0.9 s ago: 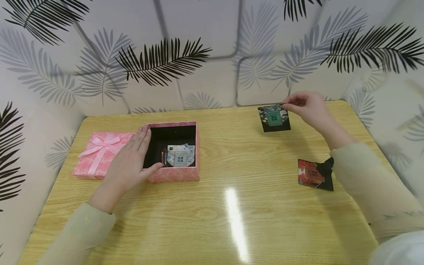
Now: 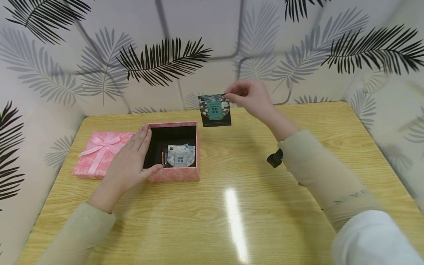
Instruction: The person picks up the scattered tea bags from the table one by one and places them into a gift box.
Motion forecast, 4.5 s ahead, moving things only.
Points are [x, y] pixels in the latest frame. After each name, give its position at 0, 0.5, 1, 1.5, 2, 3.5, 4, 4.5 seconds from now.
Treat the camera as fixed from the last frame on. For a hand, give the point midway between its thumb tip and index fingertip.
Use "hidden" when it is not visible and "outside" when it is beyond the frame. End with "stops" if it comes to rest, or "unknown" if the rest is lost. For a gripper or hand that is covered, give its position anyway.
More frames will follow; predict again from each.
black tea bag with teal label: [215, 110] [186, 118] [174, 136] [176, 149] [177, 155] [182, 159] stops
right hand: [226, 99] [201, 106] [190, 124] [189, 136] [188, 142] [243, 126] [275, 128] [294, 139]

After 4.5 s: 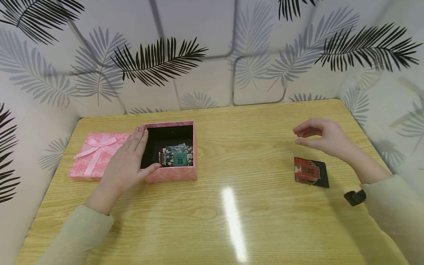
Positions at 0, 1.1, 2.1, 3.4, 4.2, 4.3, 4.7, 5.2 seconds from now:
black tea bag with red label: [311, 172] [311, 171] [307, 167] [263, 127] [218, 116] [213, 115] [196, 114] [176, 128]
right hand: [289, 137] [295, 162] [293, 160] [257, 117] [221, 105] [218, 103] [205, 102] [188, 115]

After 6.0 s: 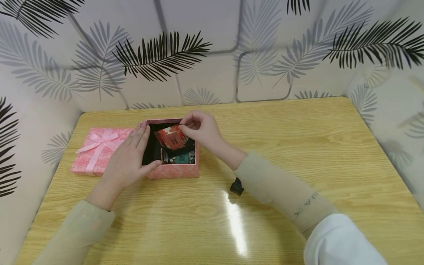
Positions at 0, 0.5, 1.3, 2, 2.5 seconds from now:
black tea bag with red label: [174, 138] [176, 146] [178, 154] [178, 154] [181, 156]
right hand: [184, 127] [187, 134] [188, 142] [188, 143] unknown

